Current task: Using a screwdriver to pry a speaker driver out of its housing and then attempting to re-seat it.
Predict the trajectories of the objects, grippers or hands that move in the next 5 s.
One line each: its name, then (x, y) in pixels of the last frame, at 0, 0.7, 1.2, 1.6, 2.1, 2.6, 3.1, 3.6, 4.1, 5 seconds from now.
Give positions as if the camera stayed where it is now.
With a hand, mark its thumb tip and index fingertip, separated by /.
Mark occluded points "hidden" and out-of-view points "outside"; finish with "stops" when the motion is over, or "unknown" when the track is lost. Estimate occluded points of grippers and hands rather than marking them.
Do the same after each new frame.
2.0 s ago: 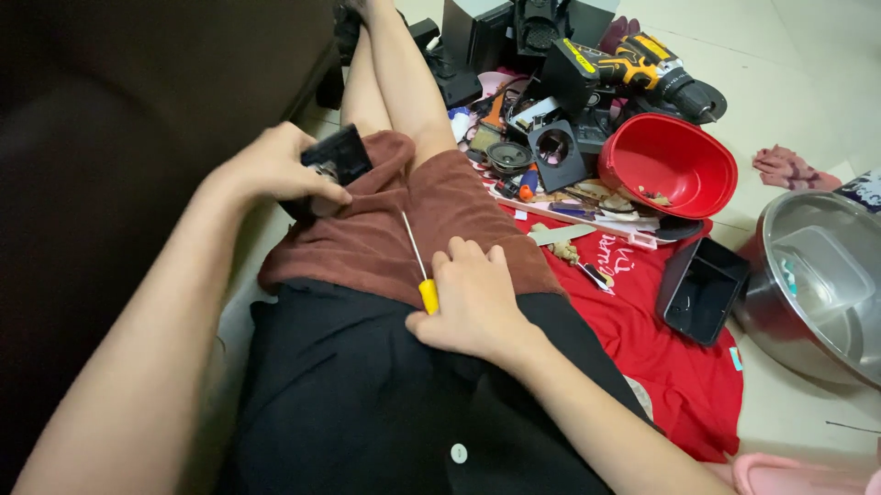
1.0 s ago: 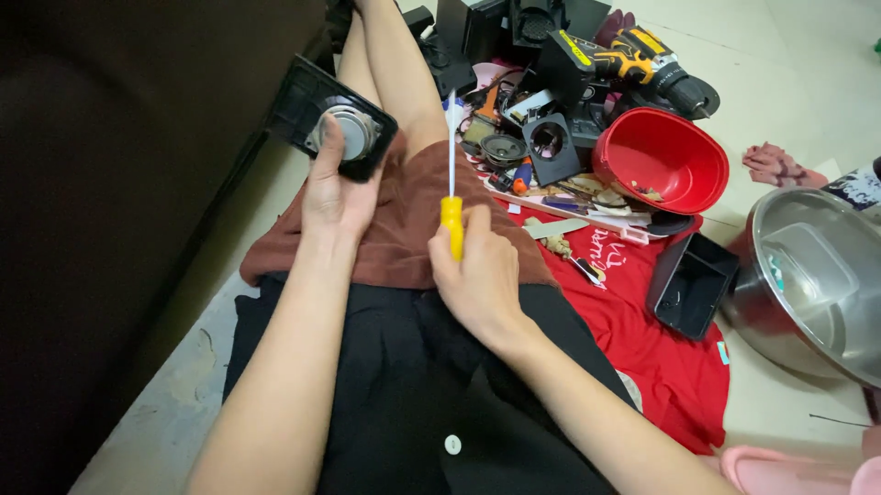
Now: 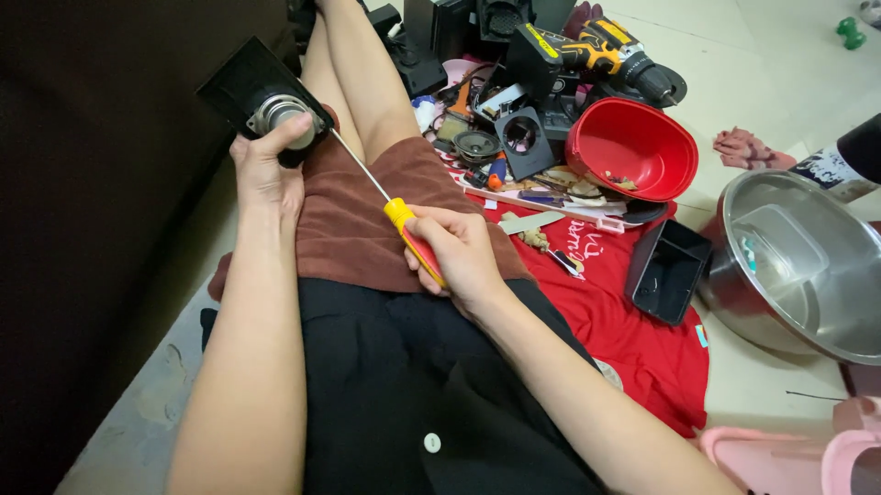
black speaker panel with silver driver: (267, 103) (267, 104) (269, 102) (291, 108) (263, 107) (266, 106) (267, 107) (281, 107) (292, 118) (310, 124)
left hand: (317, 113)/(272, 97) (321, 123)/(278, 102) (321, 125)/(273, 104) (344, 143)/(307, 107) (308, 118)/(264, 105) (310, 115)/(259, 113) (314, 118)/(265, 112) (337, 134)/(294, 106) (342, 159)/(310, 133) (350, 162)/(325, 147)
right hand: (414, 220)/(402, 203) (413, 221)/(398, 203) (415, 217)/(399, 201) (431, 198)/(412, 217) (428, 200)/(418, 224) (425, 201)/(417, 227) (426, 199)/(418, 225) (410, 222)/(396, 217) (406, 237)/(405, 218) (403, 223)/(410, 216)

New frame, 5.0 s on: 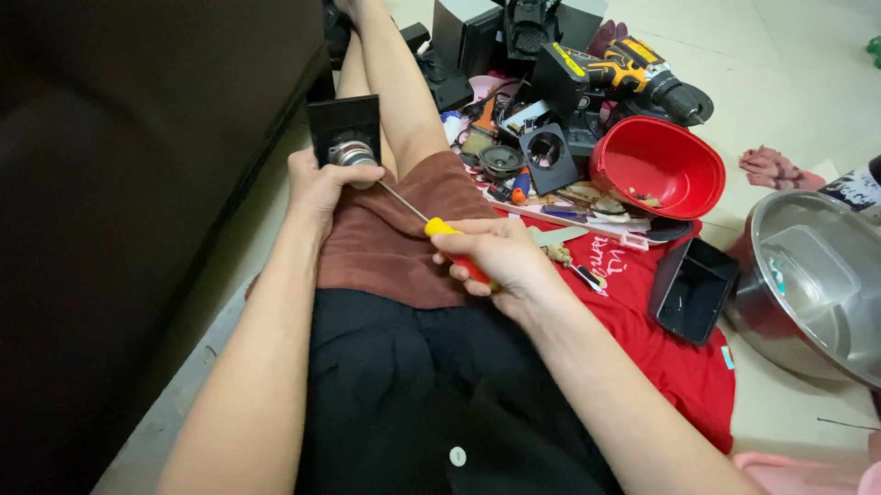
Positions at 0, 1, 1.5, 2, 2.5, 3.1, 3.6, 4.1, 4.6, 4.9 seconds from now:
black speaker panel with silver driver: (347, 138) (361, 143) (378, 142) (391, 160) (393, 167) (416, 215) (407, 222) stops
yellow and red screwdriver: (435, 227) (456, 220) (503, 218) (486, 226) (498, 210) (457, 226) (532, 205) (481, 215) (468, 221) (464, 221)
left hand: (382, 174)/(359, 159) (403, 175)/(378, 159) (421, 171)/(388, 157) (424, 185)/(401, 174) (435, 173)/(406, 161) (436, 225)/(410, 218) (405, 192)/(377, 191) (402, 193)/(393, 202) stops
right hand: (435, 235)/(439, 228) (467, 233)/(470, 241) (516, 216)/(516, 223) (513, 231)/(491, 216) (512, 217)/(534, 181) (440, 234)/(452, 224) (550, 133)/(583, 148) (487, 160)/(524, 161) (472, 171)/(509, 167) (469, 169)/(503, 167)

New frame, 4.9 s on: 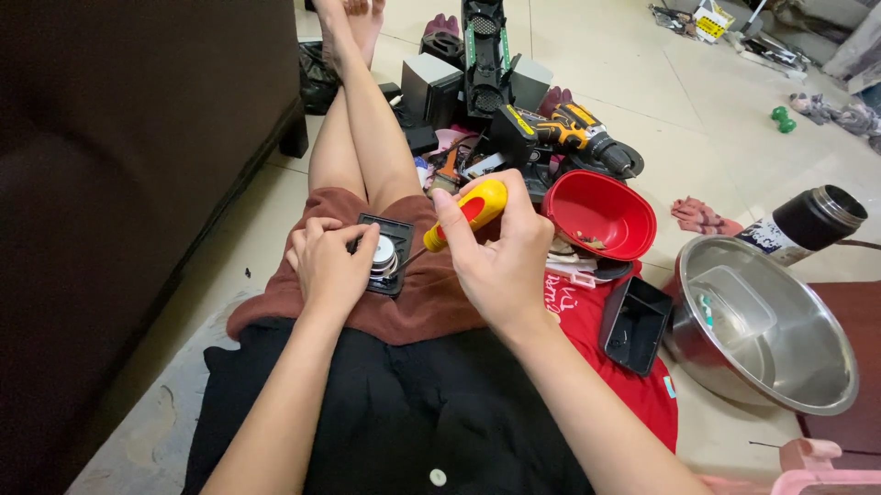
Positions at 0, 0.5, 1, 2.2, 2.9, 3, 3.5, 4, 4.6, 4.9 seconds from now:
yellow and red screwdriver: (435, 239) (412, 243) (418, 242) (422, 238) (420, 248) (421, 249) (423, 250) (432, 250) (429, 246) (436, 251)
left hand: (377, 226)/(370, 230) (376, 230)/(369, 234) (377, 226)/(370, 232) (392, 230)/(384, 206) (385, 231)/(381, 218) stops
right hand: (438, 195)/(466, 194) (406, 258)/(400, 226) (415, 247)/(412, 219) (413, 241)/(431, 209) (420, 242)/(408, 220) (420, 255)/(402, 223) (424, 264)/(412, 221) (469, 251)/(438, 236) (449, 249)/(429, 231) (434, 228)/(469, 224)

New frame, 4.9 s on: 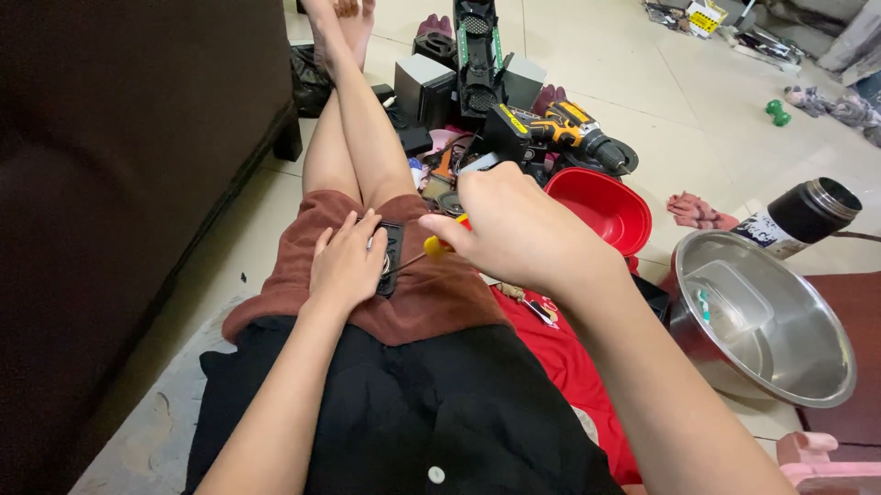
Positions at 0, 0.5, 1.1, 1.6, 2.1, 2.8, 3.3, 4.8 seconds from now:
yellow and red screwdriver: (435, 246) (431, 243) (426, 239) (420, 241) (424, 240) (434, 242) (433, 247) (469, 225)
left hand: (380, 231)/(378, 217) (382, 232)/(379, 221) (382, 230)/(380, 220) (381, 231)/(380, 221) (382, 231)/(376, 221) (381, 232)/(377, 221) (381, 231)/(375, 219) (393, 276)/(399, 267)
right hand: (433, 223)/(468, 219) (457, 252)/(436, 231) (446, 244)/(426, 206) (427, 241)/(424, 207) (419, 227)/(426, 173) (456, 253)/(448, 218) (438, 225)/(456, 221) (509, 240)/(501, 217)

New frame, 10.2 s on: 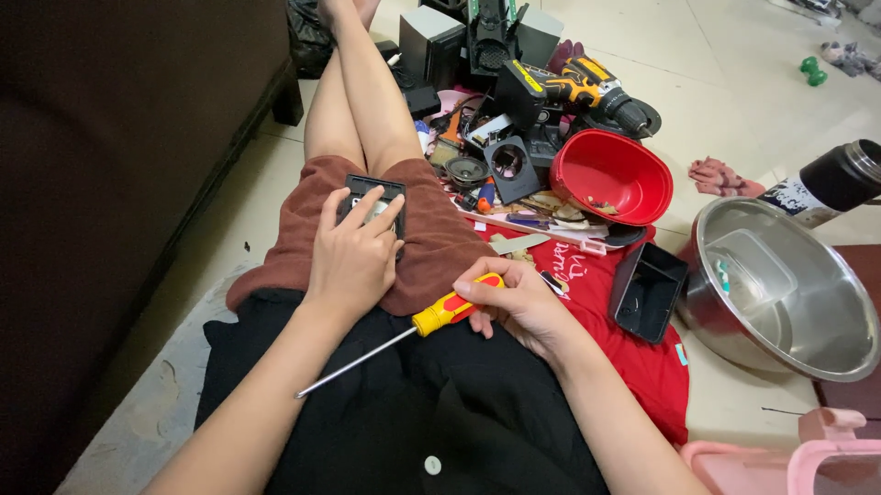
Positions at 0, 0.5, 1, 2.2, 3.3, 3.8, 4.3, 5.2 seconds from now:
left hand: (400, 237)/(392, 236) (400, 236)/(394, 235) (398, 239)/(395, 233) (405, 243)/(389, 235) (398, 241)/(394, 235) (402, 241)/(386, 230) (398, 239)/(393, 231) (422, 212)/(424, 213)

